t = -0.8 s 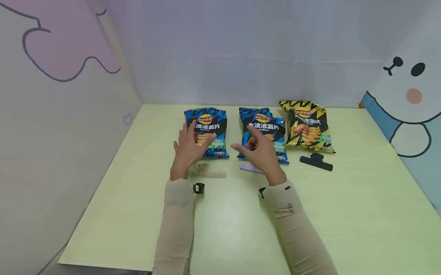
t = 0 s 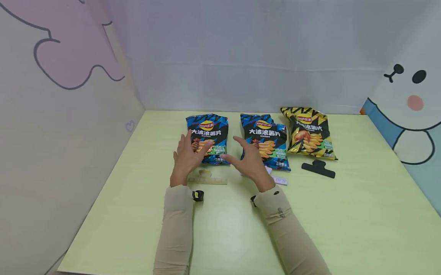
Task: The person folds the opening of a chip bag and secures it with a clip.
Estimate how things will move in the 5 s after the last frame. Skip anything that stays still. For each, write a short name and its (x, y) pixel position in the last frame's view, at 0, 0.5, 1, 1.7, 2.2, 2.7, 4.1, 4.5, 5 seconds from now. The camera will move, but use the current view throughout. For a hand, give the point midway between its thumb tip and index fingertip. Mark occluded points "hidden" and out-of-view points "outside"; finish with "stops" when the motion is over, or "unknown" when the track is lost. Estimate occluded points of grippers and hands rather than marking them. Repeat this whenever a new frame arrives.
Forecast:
blue chip bag: (208, 140) (208, 140) (208, 140) (209, 135) (210, 127) (228, 121) (257, 167) stops
right hand: (226, 145) (219, 149) (219, 150) (222, 148) (228, 142) (250, 134) (264, 177) stops

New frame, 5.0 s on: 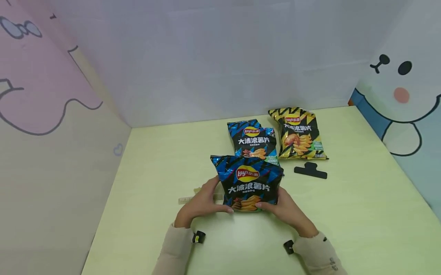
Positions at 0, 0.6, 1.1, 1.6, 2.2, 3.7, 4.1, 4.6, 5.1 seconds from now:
left hand: (229, 189) (209, 177) (237, 161) (249, 162) (248, 161) (247, 158) (247, 160) stops
right hand: (257, 190) (257, 191) (257, 191) (257, 190) (272, 172) (277, 172) (278, 173) (270, 171) (270, 171)

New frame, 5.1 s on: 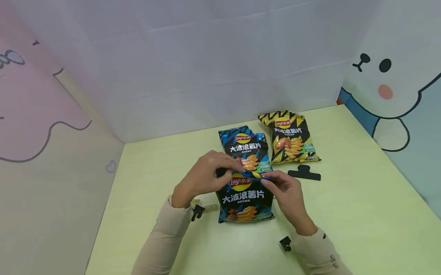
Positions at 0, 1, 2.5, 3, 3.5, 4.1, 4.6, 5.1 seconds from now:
translucent beige bag clip: (204, 208) (204, 208) (204, 208) (204, 208) (204, 208) (190, 212) stops
left hand: (238, 171) (241, 172) (205, 173) (198, 193) (195, 203) (193, 204) (192, 206) (194, 201)

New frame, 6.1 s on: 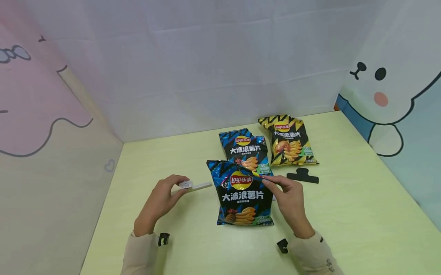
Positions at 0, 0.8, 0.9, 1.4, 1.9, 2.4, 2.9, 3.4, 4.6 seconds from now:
blue chip bag: (243, 195) (242, 196) (242, 196) (241, 193) (238, 194) (236, 194) stops
translucent beige bag clip: (190, 187) (194, 159) (196, 158) (211, 156) (224, 161) (233, 165) (240, 169) (244, 169) (240, 163)
left hand: (187, 187) (188, 157) (191, 157) (204, 155) (217, 159) (226, 164) (235, 167) (240, 168) (231, 157)
right hand: (263, 178) (261, 178) (261, 178) (259, 175) (254, 175) stops

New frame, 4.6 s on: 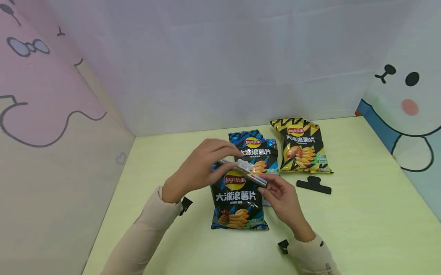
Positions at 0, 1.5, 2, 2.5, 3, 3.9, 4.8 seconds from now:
blue chip bag: (237, 197) (233, 197) (226, 195) (213, 180) (200, 169) (195, 162) (196, 163)
translucent beige bag clip: (245, 170) (238, 169) (231, 165) (220, 151) (208, 141) (202, 138) (203, 141)
left hand: (237, 162) (223, 207) (216, 206) (197, 192) (183, 180) (182, 174) (182, 174)
right hand: (259, 182) (256, 177) (248, 171) (234, 159) (220, 148) (214, 144) (211, 145)

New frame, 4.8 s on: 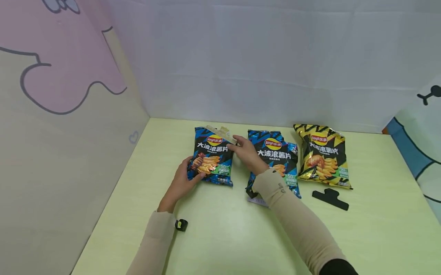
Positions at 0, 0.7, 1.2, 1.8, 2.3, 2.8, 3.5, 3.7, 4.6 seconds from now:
left hand: (197, 164) (202, 159) (217, 157) (239, 161) (253, 160) (254, 161) (254, 165) (256, 167) (258, 166)
right hand: (230, 140) (232, 142) (242, 142) (265, 144) (282, 148) (291, 150) (291, 156) (291, 158) (289, 159)

